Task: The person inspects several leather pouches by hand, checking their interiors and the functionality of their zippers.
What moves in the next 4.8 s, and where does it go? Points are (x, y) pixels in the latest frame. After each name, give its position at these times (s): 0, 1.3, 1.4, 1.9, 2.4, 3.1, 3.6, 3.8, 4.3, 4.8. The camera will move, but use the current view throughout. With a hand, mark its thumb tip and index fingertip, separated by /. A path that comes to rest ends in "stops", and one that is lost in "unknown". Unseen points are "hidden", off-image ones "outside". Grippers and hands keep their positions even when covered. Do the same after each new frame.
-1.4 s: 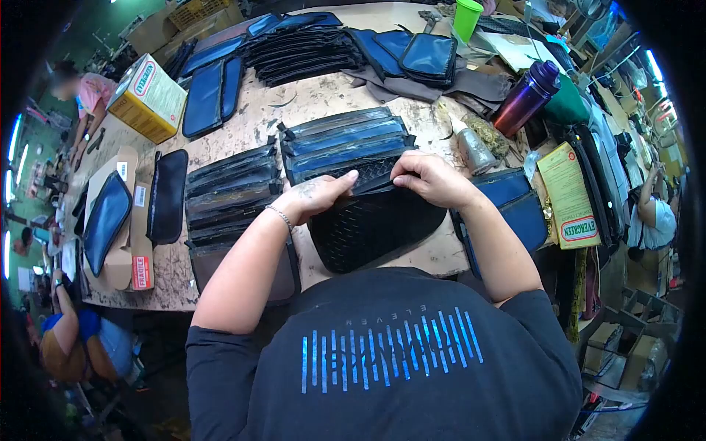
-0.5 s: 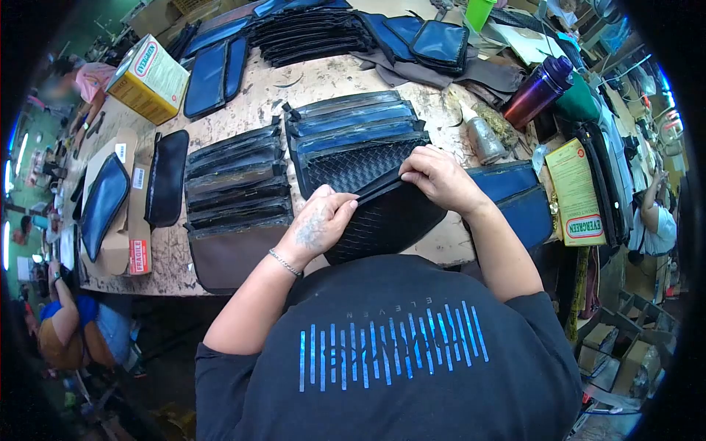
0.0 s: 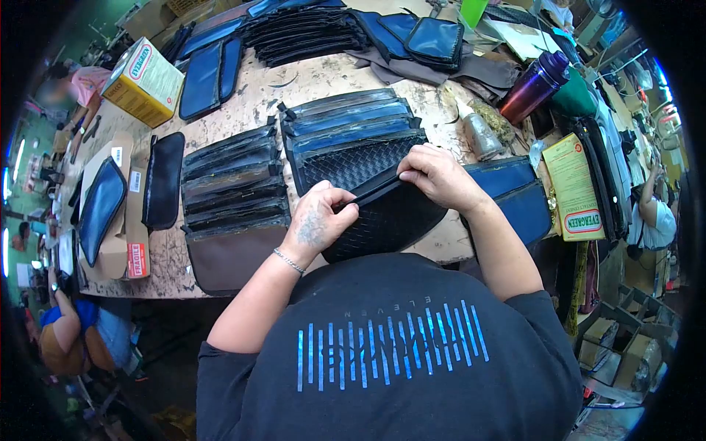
blue and black leather zipper pouch: (384, 216) (387, 222) (388, 223) (387, 230) (387, 212) (377, 203) (374, 221) stops
left hand: (354, 207)/(350, 204) (386, 207)/(378, 202) (387, 208)/(379, 203) (383, 211)/(378, 205) (364, 201)/(353, 202) (362, 187)/(354, 192) (344, 205)/(347, 205) (337, 216)/(340, 215) (348, 221)/(334, 214) (359, 207)/(353, 205)
right hand: (405, 176)/(408, 173) (402, 198)/(405, 191) (403, 200)/(407, 193) (393, 205)/(395, 199) (425, 176)/(429, 166) (405, 174)/(402, 167) (375, 202)/(377, 198) stops

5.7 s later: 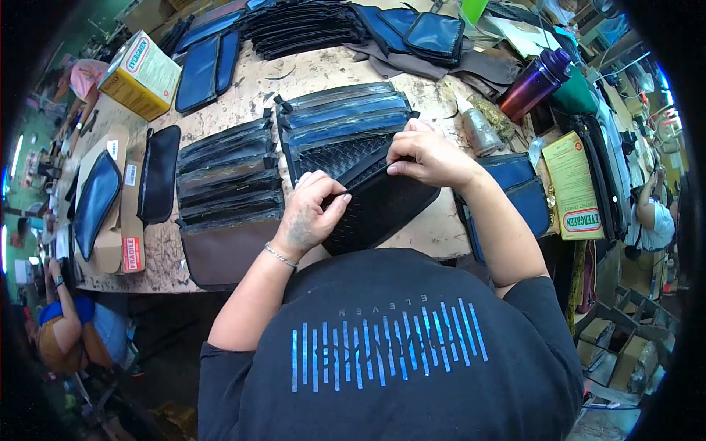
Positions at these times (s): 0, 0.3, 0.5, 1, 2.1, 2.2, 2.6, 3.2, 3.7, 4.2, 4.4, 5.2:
blue and black leather zipper pouch: (378, 203) (367, 208) (378, 197) (397, 205) (402, 215) (402, 214) (399, 214) (394, 202) (393, 184) (385, 183) (366, 164) (387, 142)
left hand: (345, 198)/(338, 196) (349, 196)/(345, 192) (336, 187)/(349, 175) (372, 204)/(361, 183) (381, 216)/(387, 205) (381, 214)/(387, 204) (382, 219)/(388, 212) (379, 238)/(378, 223) (388, 230)/(374, 229) (360, 233)/(353, 232) (368, 241)/(375, 235) (429, 247)/(421, 200)
right hand: (395, 173)/(397, 164) (371, 188)/(370, 179) (394, 171)/(393, 163) (405, 185)/(407, 179) (404, 195)/(411, 189) (407, 190)/(411, 186) (410, 207)/(413, 191) (398, 222)/(404, 210) (407, 230)/(421, 203) (420, 203)/(430, 175) (409, 225)/(404, 214) (419, 157)/(407, 148)

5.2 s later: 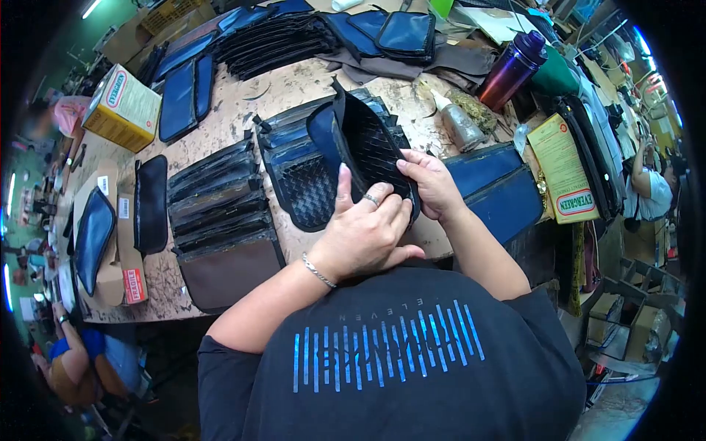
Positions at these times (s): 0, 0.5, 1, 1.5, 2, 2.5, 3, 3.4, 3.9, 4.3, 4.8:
blue and black leather zipper pouch: (364, 152) (362, 151) (388, 203) (360, 179) (353, 161) (350, 181) (324, 193) (326, 196) (340, 208) (347, 210) (367, 206)
left hand: (417, 251)/(404, 207) (401, 226)/(406, 208) (365, 169)/(372, 125) (336, 147)/(330, 150) (331, 130)/(322, 119) (380, 156)/(374, 134) (320, 188)/(307, 170) (316, 190)/(317, 169) (341, 206)/(339, 158) (349, 184)/(343, 192) (315, 207)/(312, 198)
right hand: (398, 162)/(385, 155) (402, 155)/(390, 151) (385, 173)/(369, 158) (402, 158)/(407, 154) (427, 125)/(411, 108) (406, 156)/(388, 133) (352, 191)/(342, 158) (351, 183)/(346, 168) (359, 195)/(361, 186) (367, 182)/(366, 178) (414, 164)/(408, 164)

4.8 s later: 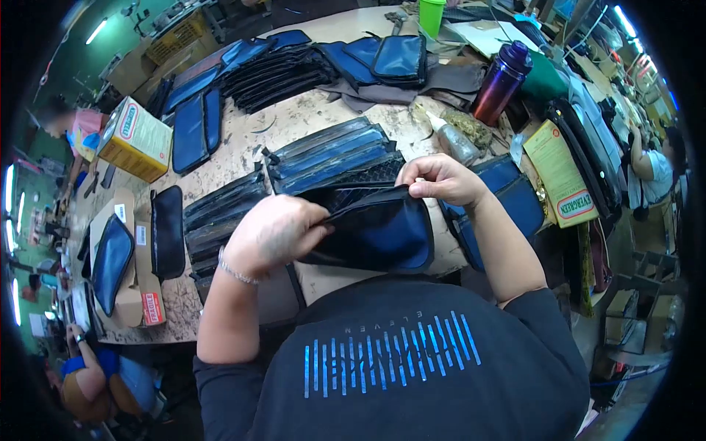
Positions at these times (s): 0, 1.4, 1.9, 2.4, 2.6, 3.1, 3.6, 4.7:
blue and black leather zipper pouch: (370, 228) (359, 237) (365, 240) (381, 245) (385, 245) (373, 231) (371, 242) (373, 243)
left hand: (323, 232)/(320, 224) (369, 203)/(366, 203) (371, 218)/(369, 217) (383, 225)/(374, 220) (382, 226)/(371, 222) (362, 208)/(342, 223) (354, 201)/(345, 222) (379, 211)/(375, 209)
right hand: (410, 187)/(405, 187) (383, 189)/(381, 193) (390, 203)/(387, 204) (389, 220)/(390, 213) (390, 222)/(394, 215) (412, 192)/(412, 183) (386, 205)/(389, 201) (386, 204)/(388, 201)

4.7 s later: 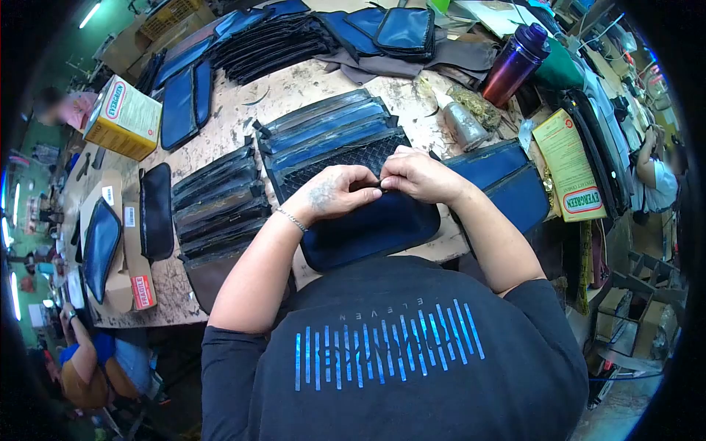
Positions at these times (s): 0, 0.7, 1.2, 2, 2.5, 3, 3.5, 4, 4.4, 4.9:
blue and black leather zipper pouch: (370, 227) (369, 221) (366, 217) (366, 220) (367, 221) (368, 213) (364, 215) (364, 217) (365, 222) (361, 225)
left hand: (377, 193)/(373, 190) (371, 183)/(363, 184) (342, 187)/(341, 195) (345, 184)/(343, 183) (359, 192)/(349, 192) (334, 177)/(337, 188) (334, 187)/(332, 199) (327, 197)/(326, 202) (330, 197)/(327, 202) (332, 203)/(328, 202)
right hand: (385, 185)/(387, 181) (396, 175)/(399, 169) (375, 172)/(377, 168) (366, 178)/(370, 176) (367, 182)/(371, 178) (373, 163)/(374, 165) (346, 187)/(356, 182) (345, 188)/(355, 186) (341, 197)/(347, 190) (351, 203)/(351, 192)

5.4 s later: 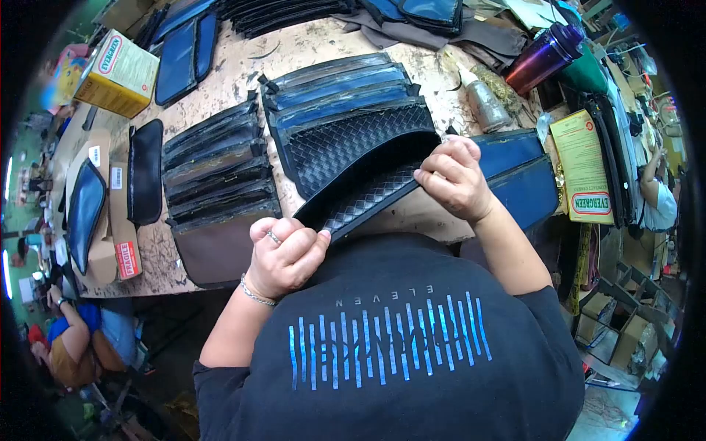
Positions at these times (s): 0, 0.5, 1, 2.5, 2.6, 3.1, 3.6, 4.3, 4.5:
blue and black leather zipper pouch: (372, 190) (364, 189) (366, 160) (358, 179) (358, 182) (363, 185) (374, 184) (376, 186) (374, 190)
left hand: (318, 234)/(324, 242) (302, 238)/(302, 238) (320, 235)/(325, 227) (309, 166)/(302, 158) (307, 158)/(303, 163) (303, 154)/(302, 170) (384, 144)/(383, 131) (379, 141)/(383, 128) (378, 145)/(383, 133)
right hand: (425, 179)/(426, 180) (435, 169)/(432, 169) (361, 226)/(358, 220) (383, 133)/(387, 126) (382, 130)/(389, 129) (386, 122)/(399, 138) (388, 129)/(387, 131) (400, 150)/(385, 128) (392, 156)/(387, 136)

